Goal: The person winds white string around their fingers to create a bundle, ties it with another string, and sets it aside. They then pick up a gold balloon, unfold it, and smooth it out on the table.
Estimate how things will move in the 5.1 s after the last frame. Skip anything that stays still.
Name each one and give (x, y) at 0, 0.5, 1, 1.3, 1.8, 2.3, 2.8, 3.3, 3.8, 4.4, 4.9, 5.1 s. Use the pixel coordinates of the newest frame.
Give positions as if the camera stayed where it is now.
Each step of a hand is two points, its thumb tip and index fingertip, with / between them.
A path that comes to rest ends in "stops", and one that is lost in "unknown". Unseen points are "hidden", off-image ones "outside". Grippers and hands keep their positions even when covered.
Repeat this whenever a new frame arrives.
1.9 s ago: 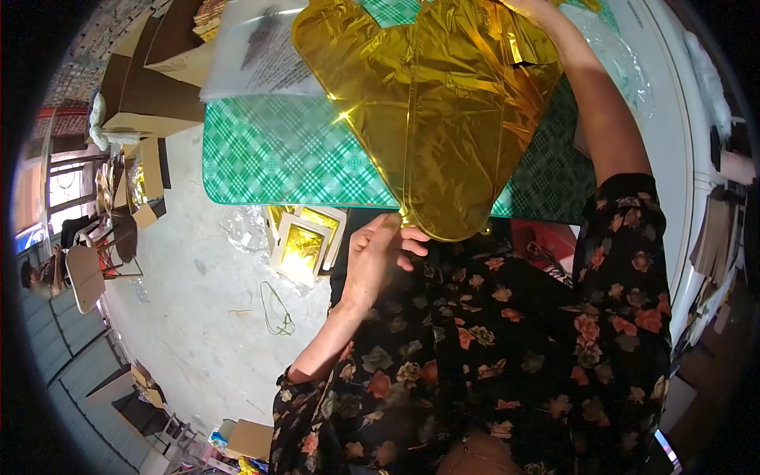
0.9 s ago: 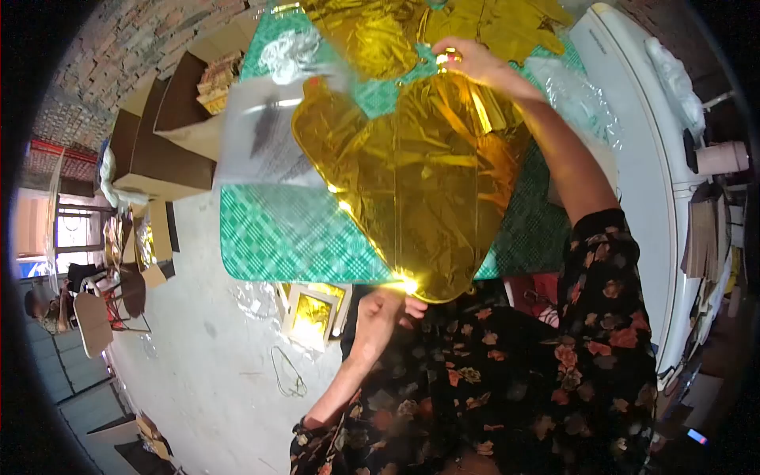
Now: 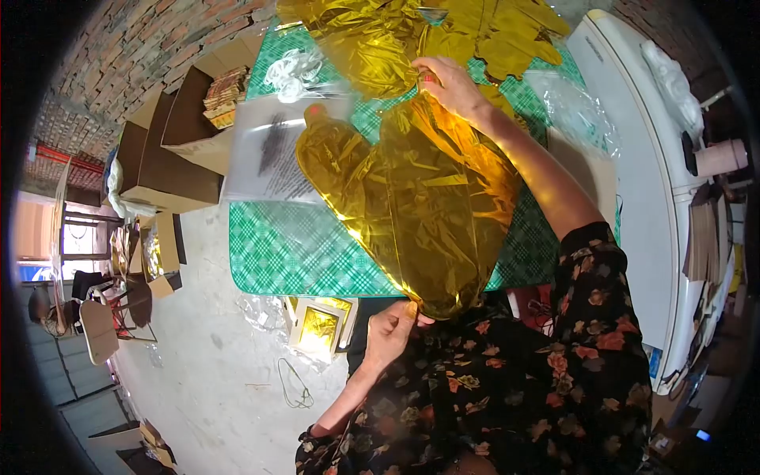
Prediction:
gold foil balloon: (442, 207) (444, 201) (446, 203) (442, 198) (439, 197) (446, 186) (444, 199) (450, 196) (451, 192) (447, 182) stops
gold foil balloon: hidden hidden hidden hidden (507, 34) (507, 34) (507, 34) (507, 34) (521, 34) (526, 23) (525, 14) (523, 17)
left hand: (410, 307)/(425, 313) (405, 307)/(420, 318) (404, 307)/(416, 313) (406, 308)/(419, 316) (380, 305)/(380, 293) (470, 176)/(467, 141) (467, 180)/(467, 143) (470, 179)/(469, 141) (473, 177)/(470, 132) (500, 76)/(494, 46) (502, 37)/(496, 42) (500, 32)/(496, 41)
right hand: (423, 80)/(417, 63) (501, 182)/(501, 163) (496, 215)/(507, 182) (447, 254)/(448, 204) (443, 255)/(445, 205) (444, 253)/(446, 209) (469, 196)/(476, 153) (498, 111)/(500, 107) (503, 85)/(501, 81) (502, 65)/(508, 64) (520, 35)/(526, 31) (507, 62)/(506, 55)

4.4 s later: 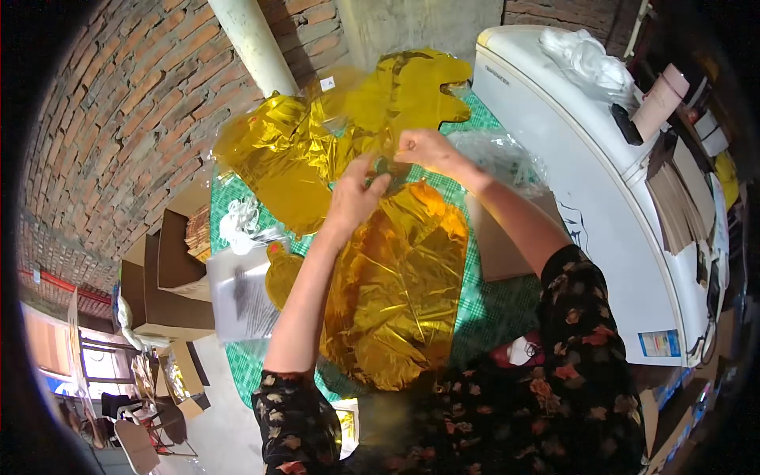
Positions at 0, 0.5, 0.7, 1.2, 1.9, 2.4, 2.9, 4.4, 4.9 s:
gold foil balloon: (404, 104) (400, 94) (401, 97) (394, 95) (379, 102) (367, 145) (364, 255) (382, 336) (347, 342)
left hand: (389, 180)/(377, 151) (391, 128)/(389, 134) (387, 124)/(388, 134) (360, 92)/(357, 92) (349, 130)/(345, 130) (362, 218)/(348, 215) (356, 352)/(353, 341) (406, 432)/(404, 423) (393, 423)/(387, 413)
right hand: (398, 158)/(405, 153) (398, 124)/(403, 116) (403, 151)/(400, 144) (399, 129)/(400, 129) (395, 98)/(377, 120) (394, 104)/(377, 103) (371, 156)/(371, 149) (353, 241)/(359, 233) (312, 229)/(301, 212)

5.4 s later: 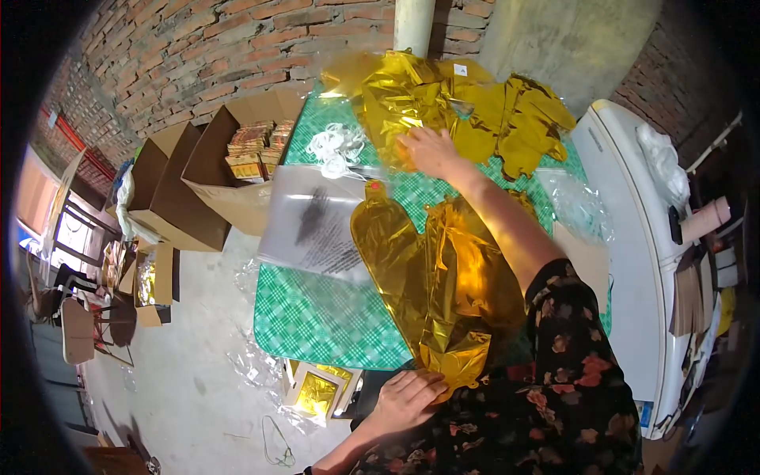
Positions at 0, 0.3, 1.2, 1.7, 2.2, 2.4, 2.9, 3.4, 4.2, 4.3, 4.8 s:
gold foil balloon: (465, 285) (467, 289) (479, 302) (473, 307) (471, 302) (465, 304) (465, 308) (463, 309) (465, 299) stops
crinkled gold foil balloon pile: (398, 109) (394, 113) (400, 125) stops
left hand: (434, 403)/(443, 383) (433, 406)/(444, 386) (451, 408)/(459, 394) (452, 411)/(466, 397) (444, 410)/(455, 398) (438, 408)/(447, 399) (429, 406)/(426, 399) (433, 385)/(437, 381) (414, 380)/(411, 374) (426, 360)/(423, 346) (435, 288)/(431, 262)
right hand: (411, 151)/(401, 135) (419, 146)/(412, 133) (456, 201)/(456, 192) (436, 204)/(433, 198) stops

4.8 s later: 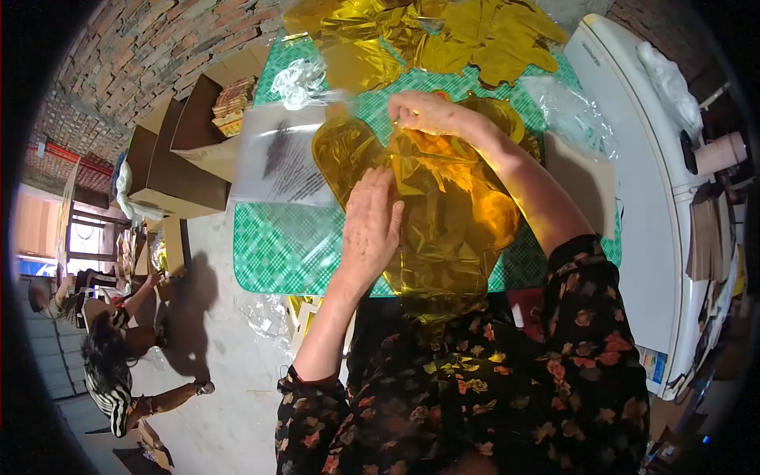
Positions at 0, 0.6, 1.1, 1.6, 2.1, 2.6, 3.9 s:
gold foil balloon: (442, 214) (441, 212) (442, 211) (444, 210) (444, 216) (451, 212) (461, 201)
left hand: (398, 202)/(391, 173) (396, 203)/(393, 181) (399, 204)/(394, 180) (403, 206)/(396, 181) (404, 206)/(398, 183) (425, 187)/(419, 149) (460, 164)/(450, 137)
right hand: (400, 122)/(396, 116) (401, 118)/(396, 113) (395, 115)/(392, 111) (392, 117)/(389, 115) (424, 187)/(410, 152) (429, 199)/(416, 162) (498, 119)/(509, 104)

